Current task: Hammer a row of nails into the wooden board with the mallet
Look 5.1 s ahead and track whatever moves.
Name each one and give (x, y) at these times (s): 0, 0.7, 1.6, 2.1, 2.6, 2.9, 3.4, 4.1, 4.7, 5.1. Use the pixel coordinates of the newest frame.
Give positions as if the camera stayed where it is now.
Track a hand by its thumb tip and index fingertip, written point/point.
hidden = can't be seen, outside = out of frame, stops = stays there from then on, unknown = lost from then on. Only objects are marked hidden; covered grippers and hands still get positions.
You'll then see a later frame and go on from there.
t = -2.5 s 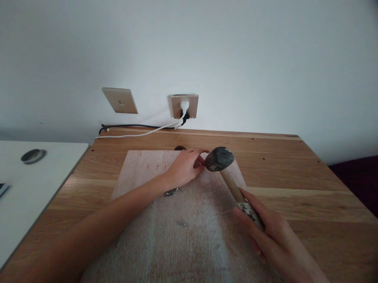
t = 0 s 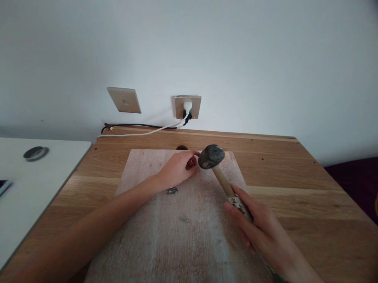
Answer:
black rubber mallet: (233, 198) (229, 198) (233, 198) (235, 198) (234, 199) (226, 198) (215, 198) (218, 199) stops
left hand: (194, 167)/(201, 159) (190, 166)/(198, 157) (165, 190)/(165, 191) (179, 166)/(182, 169) (183, 166)/(186, 169) (185, 165)/(192, 160) (181, 166)/(189, 155) (170, 196)/(169, 196) (172, 164)/(177, 164) (174, 165)/(177, 165)
right hand: (225, 202)/(223, 188) (221, 202)/(219, 187) (227, 202)/(226, 188) (228, 204)/(227, 189) (228, 206)/(224, 190) (218, 202)/(216, 188) (206, 199)/(203, 187) (208, 202)/(208, 189) stops

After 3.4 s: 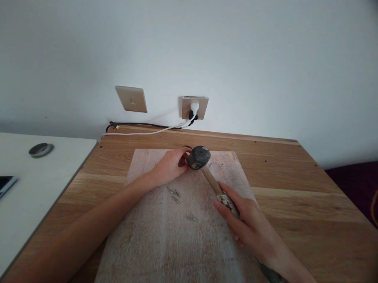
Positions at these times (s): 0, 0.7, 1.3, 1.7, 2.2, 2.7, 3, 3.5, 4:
black rubber mallet: (222, 197) (225, 198) (228, 198) (226, 197) (210, 194) (215, 194) (221, 197) stops
small metal nail: hidden hidden hidden hidden hidden hidden (172, 195) (170, 162) (172, 163)
left hand: (186, 166)/(194, 155) (176, 195)/(175, 195) (178, 163)/(184, 164) (180, 165)/(183, 164) (177, 166)/(183, 153) (173, 196)/(171, 194) (169, 194)/(167, 197) (167, 164)/(169, 167) (170, 166)/(170, 170)
right hand: (214, 199)/(209, 187) (216, 201)/(214, 189) (220, 201)/(217, 188) (219, 202)/(216, 188) (203, 196)/(200, 186) (206, 198)/(205, 183) (211, 200)/(209, 187) stops

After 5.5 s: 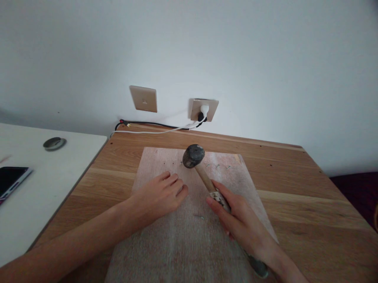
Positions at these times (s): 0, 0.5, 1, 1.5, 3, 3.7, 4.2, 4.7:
black rubber mallet: (214, 194) (217, 190) (212, 191) (202, 191) (212, 190) (193, 188) (199, 192) (235, 216)
small metal nail: (200, 215) (200, 215) (200, 215) (200, 215) (165, 160) (161, 162) (163, 162) hidden
left hand: (177, 191)/(180, 191) (172, 162)/(175, 162) (173, 163)/(176, 164) (169, 164)/(175, 151) (163, 162)/(167, 161) (162, 164)/(166, 151) stops
right hand: (206, 196)/(202, 186) (208, 194)/(206, 181) (203, 193)/(200, 182) (195, 195)/(191, 183) (203, 194)/(200, 182) (186, 193)/(180, 183) (188, 197)/(185, 188) (234, 222)/(221, 215)

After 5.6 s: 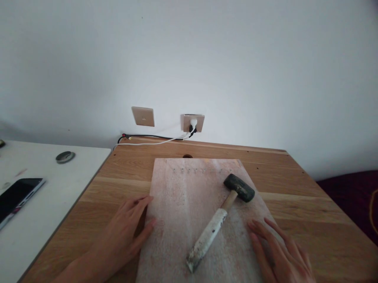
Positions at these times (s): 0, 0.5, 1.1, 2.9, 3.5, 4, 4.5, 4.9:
black rubber mallet: (222, 212) (222, 212) (222, 212) (223, 217) (232, 217) stops
pale wooden board: (202, 215) (277, 208) (275, 211) (188, 217) stops
left hand: (151, 219)/(154, 201) (227, 224)/(230, 202) (248, 238)/(250, 227) unknown

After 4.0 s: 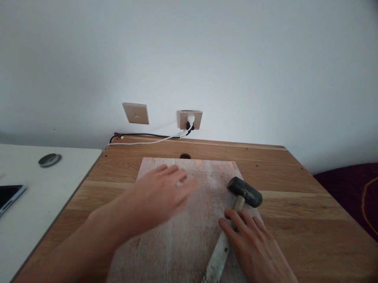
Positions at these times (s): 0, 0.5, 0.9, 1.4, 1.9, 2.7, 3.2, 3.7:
left hand: (183, 198)/(188, 195) (161, 170)/(163, 175) (168, 169)/(167, 173) (170, 171)/(169, 174) (174, 172)/(175, 175) (179, 173)/(179, 174) (181, 168)/(180, 171) (176, 167)/(178, 164)
right hand: (239, 233)/(220, 227) (239, 208)/(215, 201) (221, 172)/(222, 174) (215, 171)/(213, 176) (205, 173)/(204, 177) (194, 171)/(191, 175) (187, 170)/(185, 174) (188, 171)/(184, 176)

